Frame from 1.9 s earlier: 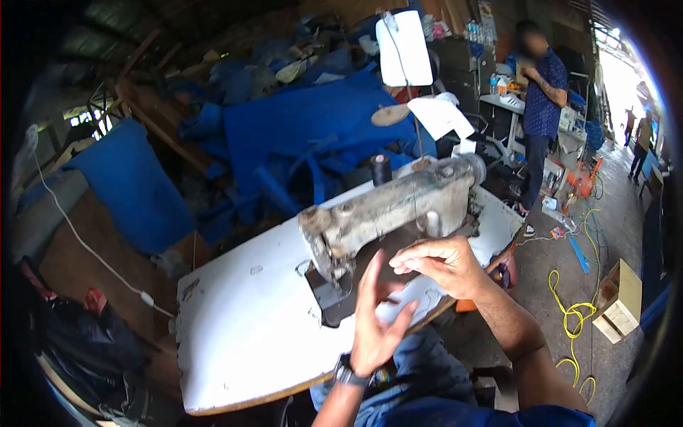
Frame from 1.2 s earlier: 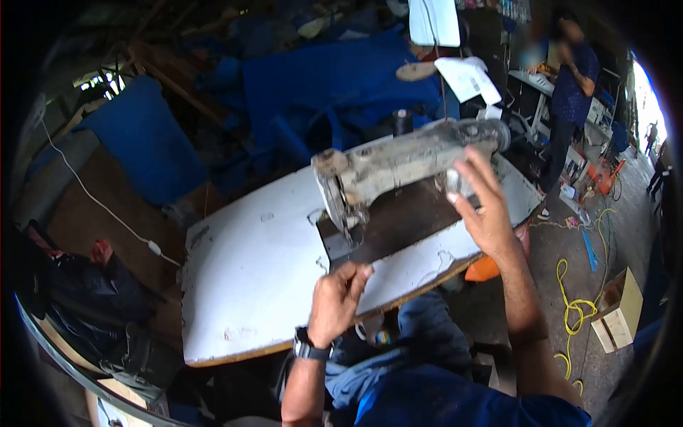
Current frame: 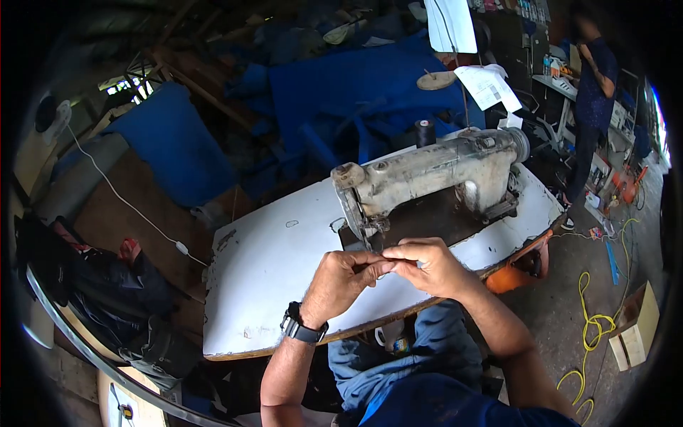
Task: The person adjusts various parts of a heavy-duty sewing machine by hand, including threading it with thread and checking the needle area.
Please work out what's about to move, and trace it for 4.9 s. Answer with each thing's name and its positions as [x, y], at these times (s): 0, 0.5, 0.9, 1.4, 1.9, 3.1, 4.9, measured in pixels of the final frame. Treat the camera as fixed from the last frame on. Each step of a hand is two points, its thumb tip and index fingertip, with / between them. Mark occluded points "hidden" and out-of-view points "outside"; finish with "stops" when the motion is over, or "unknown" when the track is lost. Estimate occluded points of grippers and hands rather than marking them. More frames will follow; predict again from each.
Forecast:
thin dark sewing thread: [388, 259] [384, 251] [381, 253] [383, 220] [375, 193] [374, 195] hidden
left hand: [389, 266]/[387, 262] [378, 252]/[381, 257] [380, 257]/[379, 263] [363, 255]/[367, 253] [361, 242]/[366, 237] [351, 222]/[347, 212] [368, 280]/[368, 278]
right hand: [393, 266]/[385, 253] [399, 251]/[392, 230] [386, 259]/[381, 249] [402, 218]/[400, 221] [393, 187]/[389, 189] [390, 188]/[386, 190] [398, 197]/[402, 196]

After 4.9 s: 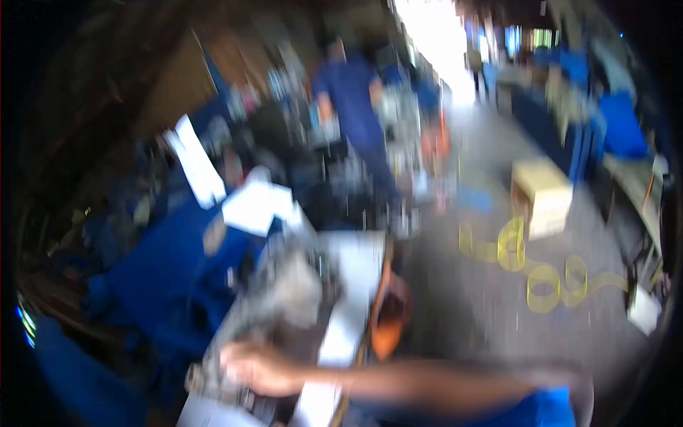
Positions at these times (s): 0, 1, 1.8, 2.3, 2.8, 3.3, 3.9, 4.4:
thin dark sewing thread: hidden hidden hidden [214, 368] [212, 371] [207, 374] [209, 380] outside

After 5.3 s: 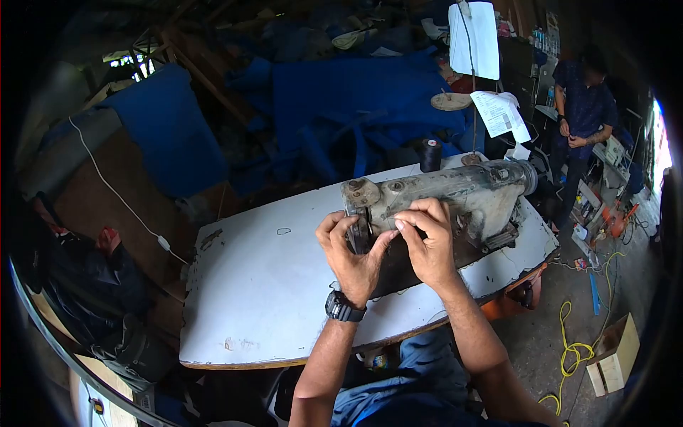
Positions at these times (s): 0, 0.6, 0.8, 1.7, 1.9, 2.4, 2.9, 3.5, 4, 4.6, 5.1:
thin dark sewing thread: [392, 221] [388, 222] [392, 221] [389, 220] [387, 219] [387, 219] [365, 358] [448, 310] [438, 269] stops
left hand: [392, 235]/[354, 217] [389, 233]/[359, 216] [393, 237]/[361, 218] [390, 236]/[363, 217] [382, 228]/[376, 212] [379, 226]/[380, 221] [379, 373]/[373, 363] [385, 367]/[384, 365] unknown
right hand: [401, 223]/[400, 216] [398, 223]/[397, 217] [401, 224]/[400, 218] [397, 223]/[396, 216] [394, 223]/[395, 216] [396, 222]/[396, 214] [380, 371]/[367, 356] [449, 314]/[447, 315] [442, 271]/[442, 272] stops

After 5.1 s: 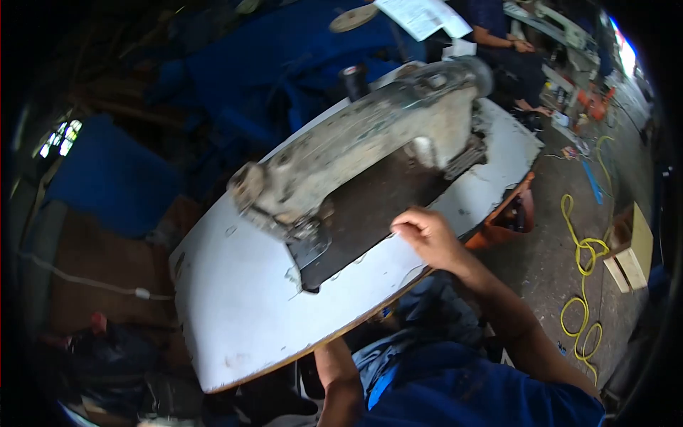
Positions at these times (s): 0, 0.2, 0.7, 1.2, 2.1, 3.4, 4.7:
thin dark sewing thread: [391, 228] [392, 228] [391, 228] [393, 226] [407, 246] [279, 223] [275, 223]
metal bobbin case with thread tail: hidden hidden hidden [338, 377] hidden [277, 325] [277, 325]
left hand: [320, 294]/[316, 293] [323, 298]/[320, 297] [324, 313]/[321, 309] [331, 383]/[326, 382] [267, 327]/[271, 315] [285, 234]/[276, 232] [272, 237]/[252, 232]
right hand: [398, 229]/[398, 227] [397, 227]/[398, 228] [397, 227]/[397, 228] [395, 226]/[395, 225] [413, 249]/[413, 249] [296, 225]/[293, 220] [290, 224]/[288, 219]

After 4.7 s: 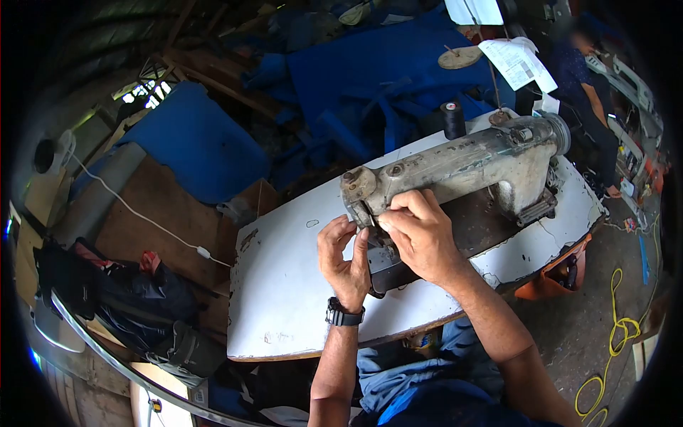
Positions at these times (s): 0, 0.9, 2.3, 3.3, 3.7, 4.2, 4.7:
thin dark sewing thread: [377, 221] [390, 212] [384, 216] [377, 222] [374, 223] [401, 360] hidden
left hand: [366, 234]/[350, 224] [400, 298]/[394, 287] [400, 297]/[395, 288] [368, 239]/[361, 224] [368, 232]/[368, 226] [400, 367]/[400, 361] [504, 341]/[510, 328]
right hand: [389, 226]/[389, 221] [397, 226]/[399, 220] [392, 229]/[392, 220] [386, 229]/[386, 220] [386, 227]/[383, 220] [410, 368]/[403, 355] [568, 348]/[564, 351]

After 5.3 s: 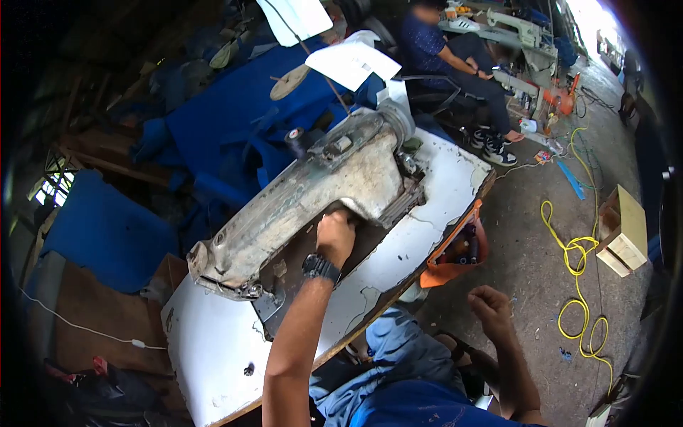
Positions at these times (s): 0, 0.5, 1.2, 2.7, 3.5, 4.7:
thin dark sewing thread: hidden [332, 324] [290, 353] [301, 351] [299, 350] [297, 369]
small metal bobbin: hidden [307, 326] [294, 342] [301, 350] [301, 348] [294, 355]
left hand: [353, 224]/[345, 220] [306, 334]/[304, 316] [281, 349]/[292, 333] [292, 351]/[300, 346] [299, 358]/[295, 344] [296, 362]/[292, 354]
right hand: [471, 298]/[468, 301] [353, 328]/[356, 327] [302, 354]/[294, 349] [305, 352]/[301, 348] [299, 352]/[297, 348] [308, 375]/[308, 374]

